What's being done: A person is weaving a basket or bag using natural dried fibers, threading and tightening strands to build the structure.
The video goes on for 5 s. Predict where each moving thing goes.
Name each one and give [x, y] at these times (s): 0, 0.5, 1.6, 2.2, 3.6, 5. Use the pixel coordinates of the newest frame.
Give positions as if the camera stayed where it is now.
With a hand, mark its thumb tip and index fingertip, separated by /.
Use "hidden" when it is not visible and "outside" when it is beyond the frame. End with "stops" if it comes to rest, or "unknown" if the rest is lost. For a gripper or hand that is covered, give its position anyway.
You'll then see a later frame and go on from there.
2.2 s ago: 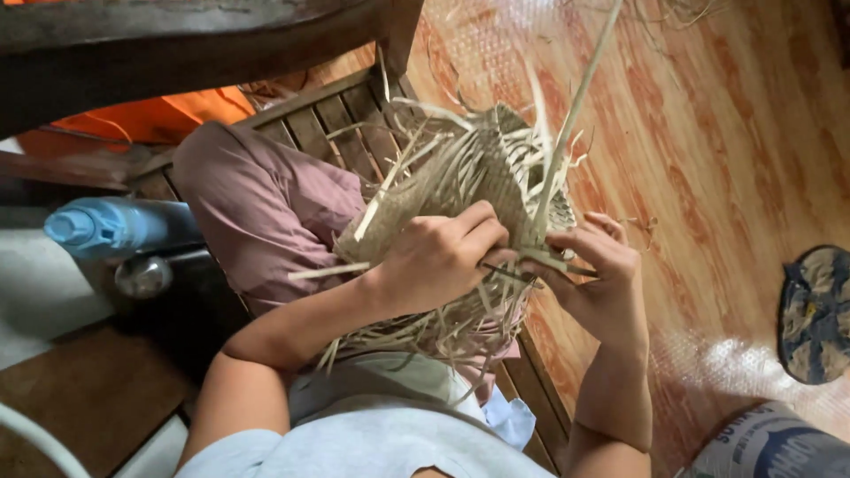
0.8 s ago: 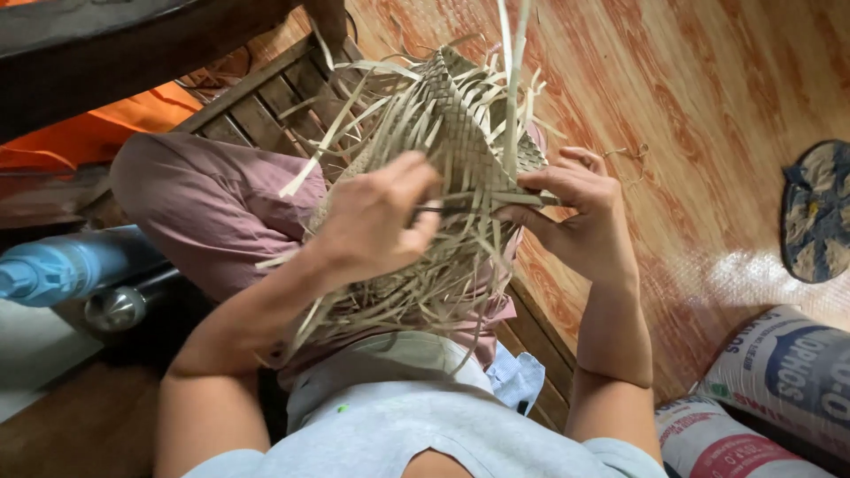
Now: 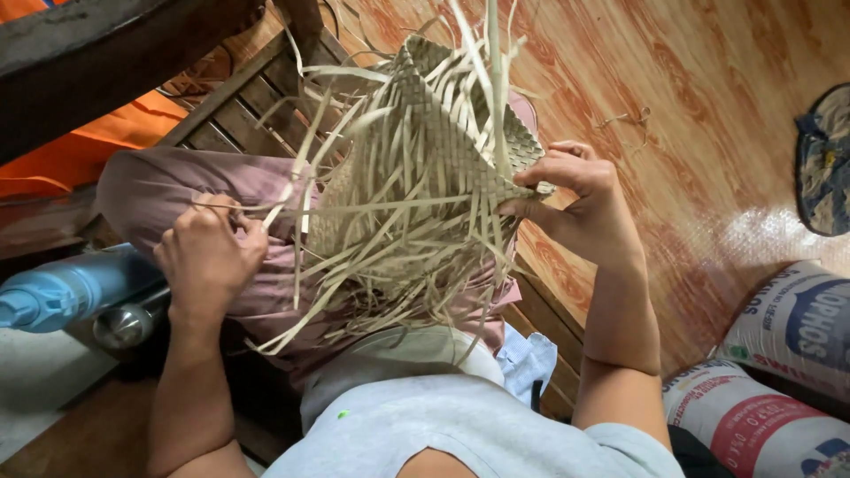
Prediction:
partly woven straw basket: [414, 179] [416, 183] [424, 183] [422, 187] [443, 142] [419, 205]
thin dark metal weaving tool: [226, 206] [238, 254] [460, 188] [468, 184] [452, 229] [459, 201]
left hand: [247, 230]/[242, 225] [256, 262]/[252, 253] [418, 190]/[451, 176] [431, 182]/[464, 182] [436, 209]/[440, 195] [422, 202]/[442, 190]
right hand: [495, 212]/[512, 188] [511, 213]/[520, 190] [509, 193]/[508, 177] [500, 186]/[500, 176] unknown

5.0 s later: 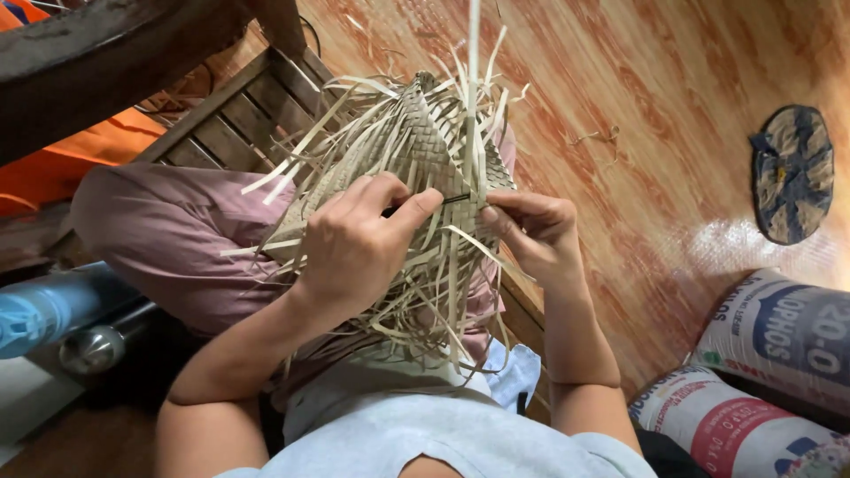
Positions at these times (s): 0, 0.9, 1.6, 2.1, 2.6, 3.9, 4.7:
partly woven straw basket: [409, 206] [401, 196] [419, 186] [424, 176] [408, 190] [402, 183] [411, 186]
thin dark metal weaving tool: [448, 200] [470, 205] [487, 195] [499, 188] [443, 209] stops
left hand: [412, 202]/[432, 190] [463, 196]/[467, 204] [492, 224]/[492, 224] [475, 185]/[475, 185] [445, 199]/[480, 190] [455, 204]/[483, 192] [455, 204]/[490, 196]
right hand: [488, 221]/[486, 199] [487, 198]/[493, 187] outside [563, 116]/[555, 114] [509, 197]/[513, 187] [518, 195]/[521, 197] [514, 202]/[512, 199]

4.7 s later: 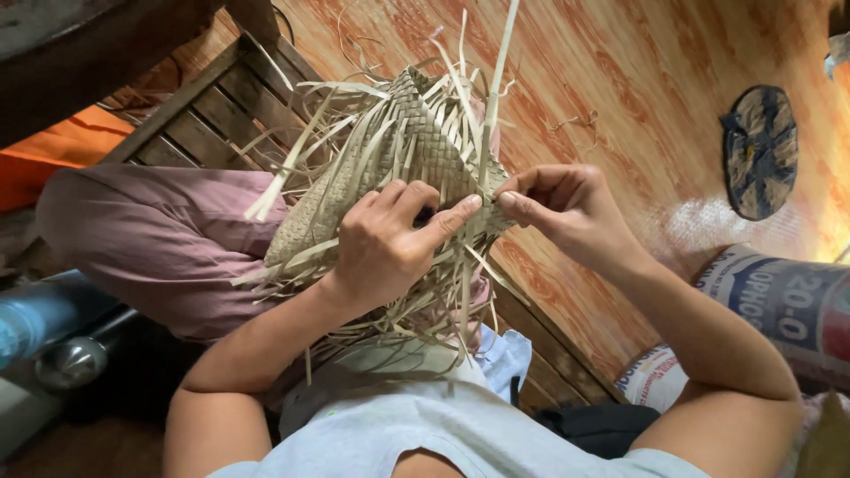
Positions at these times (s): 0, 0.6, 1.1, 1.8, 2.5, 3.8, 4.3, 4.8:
partly woven straw basket: [392, 193] [399, 194] [405, 195] [412, 191] [417, 209] [407, 202] [423, 202] [419, 206]
thin dark metal weaving tool: [428, 214] [429, 223] [437, 225] [470, 223] [458, 179] [473, 260] [351, 254] [252, 251]
left hand: [438, 210]/[474, 201] [433, 216]/[472, 202] [447, 215]/[476, 211] [441, 225]/[450, 223] [456, 169]/[459, 171] [469, 220]/[456, 222] [352, 246]/[348, 243] [237, 259]/[237, 246]
right hand: [499, 206]/[497, 202] [504, 204]/[505, 200] [514, 214]/[518, 211] [507, 216]/[510, 221] [507, 222]/[498, 213] [472, 230]/[482, 205] [485, 197]/[526, 113] [491, 195]/[526, 147]

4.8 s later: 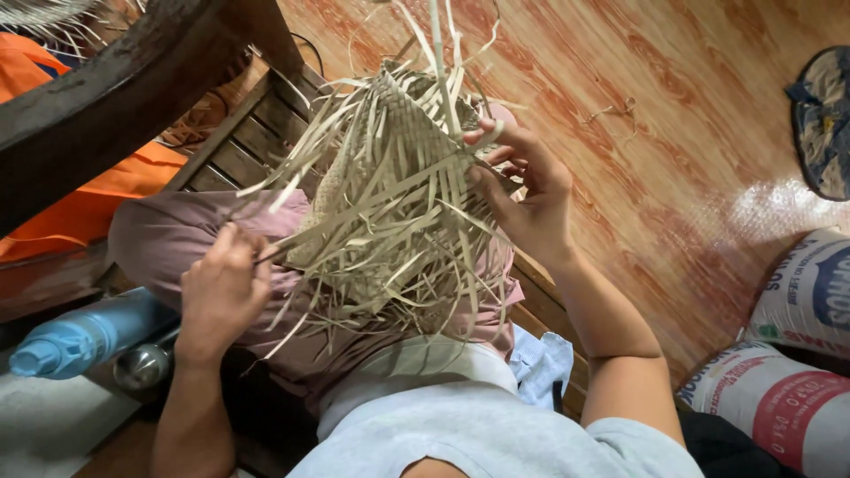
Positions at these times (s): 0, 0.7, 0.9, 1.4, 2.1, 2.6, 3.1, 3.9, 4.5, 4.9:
partly woven straw basket: [396, 193] [396, 195] [395, 194] [384, 202] [391, 195] [397, 198] [372, 200] [401, 213] [410, 209] [424, 203]
thin dark metal weaving tool: [270, 256] [213, 237] [202, 230] [286, 218] [442, 198] [242, 291] [477, 181] [488, 171] [513, 155] [549, 132]
long dried fiber strip: hidden hidden hidden hidden hidden hidden [601, 127] [686, 116] [623, 263] [656, 201]
left hand: [257, 264]/[257, 253] [205, 249]/[196, 249] [199, 242]/[190, 244] [170, 220]/[159, 192] [433, 189]/[415, 181] [292, 319]/[288, 311] [506, 186]/[516, 180] [478, 170]/[480, 165] [464, 144]/[498, 143] [533, 151]/[528, 156]
right hand: [465, 177]/[486, 124] [472, 187]/[473, 160] [479, 183]/[476, 163] [468, 184]/[459, 172] [466, 184]/[464, 179] [474, 178]/[471, 169] [450, 217]/[457, 166] [531, 168]/[543, 155] [540, 257]/[546, 250] [608, 216]/[658, 184]

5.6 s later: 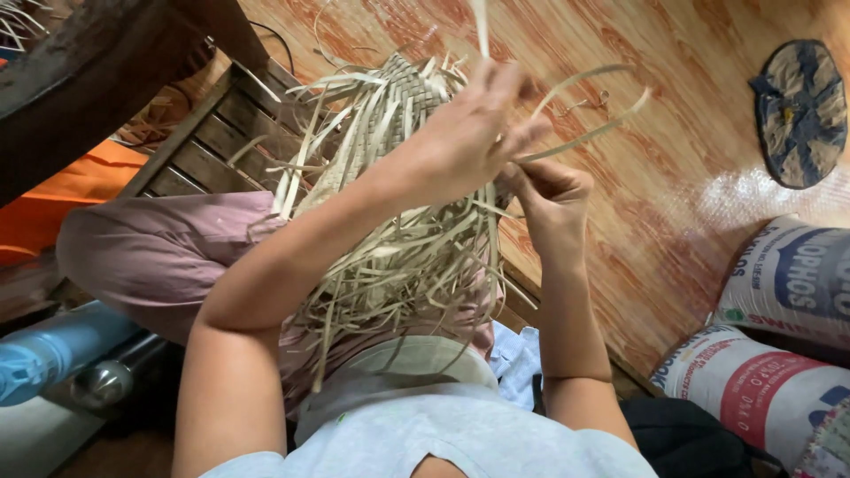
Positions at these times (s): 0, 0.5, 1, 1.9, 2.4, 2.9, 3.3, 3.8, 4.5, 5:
partly woven straw basket: [398, 199] [406, 186] [408, 187] [407, 191] [400, 189] [391, 185] [388, 184] [383, 182] [365, 195] [370, 193]
thin dark metal weaving tool: [495, 154] [462, 173] [459, 181] [469, 179] [470, 176] [423, 187] [423, 189] [419, 195] [394, 193] [386, 199]
long dried fiber strip: [637, 93] [632, 107] [635, 113] [635, 114] [646, 197] [659, 138] [659, 145] [649, 134] [637, 111] [620, 85]
left hand: [532, 127]/[527, 99] [417, 181]/[440, 166] [416, 188]/[438, 173] [433, 179]/[453, 184] [421, 183]/[454, 181] [424, 188]/[459, 177] [424, 191]/[466, 172] [420, 191]/[457, 179] [398, 190]/[436, 171] [390, 199]/[425, 179]
right hand: [507, 174]/[506, 158] [499, 172]/[504, 158] [499, 176]/[507, 165] [503, 171]/[507, 166] [496, 180]/[506, 176] [491, 181]/[497, 177] [493, 182]/[498, 179] [482, 183]/[484, 182] [474, 169]/[475, 165] [460, 171]/[472, 174]

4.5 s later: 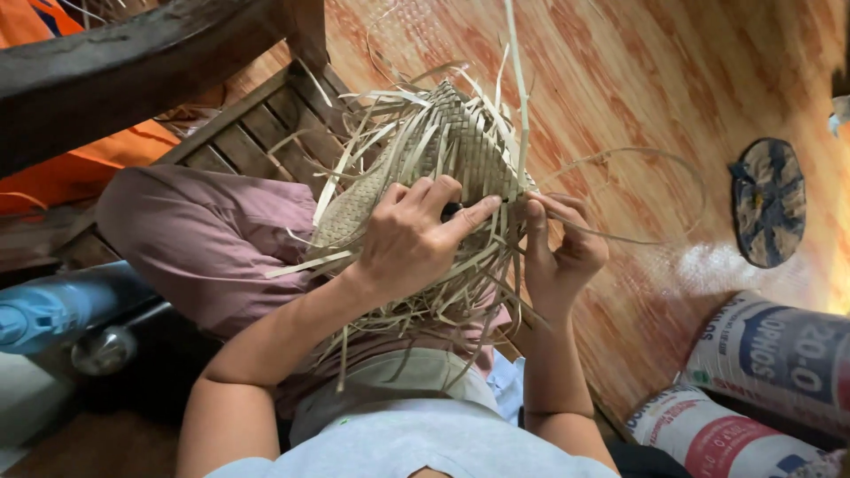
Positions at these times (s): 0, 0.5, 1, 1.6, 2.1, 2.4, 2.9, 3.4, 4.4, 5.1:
partly woven straw basket: [425, 206] [428, 205] [428, 213] [433, 213] [441, 217] [441, 217] [442, 221] [442, 223] stops
thin dark metal weaving tool: [454, 208] [444, 213] [493, 184] [500, 202] [492, 200] [492, 200] [498, 203] [491, 198] stops
long dried fiber strip: [693, 175] [677, 150] [685, 165] [680, 167] [664, 144] [652, 136] [658, 134] [649, 130] [650, 131] [655, 131]
left hand: [458, 207]/[499, 195] [447, 213]/[485, 201] [474, 182]/[481, 171] [498, 183]/[486, 197] [500, 189]/[486, 198] [504, 189]/[490, 201] [498, 193]/[486, 197] [498, 192]/[486, 201] [503, 190]/[491, 200] [502, 190]/[492, 199]
right hand: [530, 200]/[531, 197] [514, 199]/[524, 204] [508, 205]/[522, 208] [508, 197]/[521, 204] [513, 200]/[521, 199] [510, 201]/[516, 199] [516, 199]/[520, 198] stops

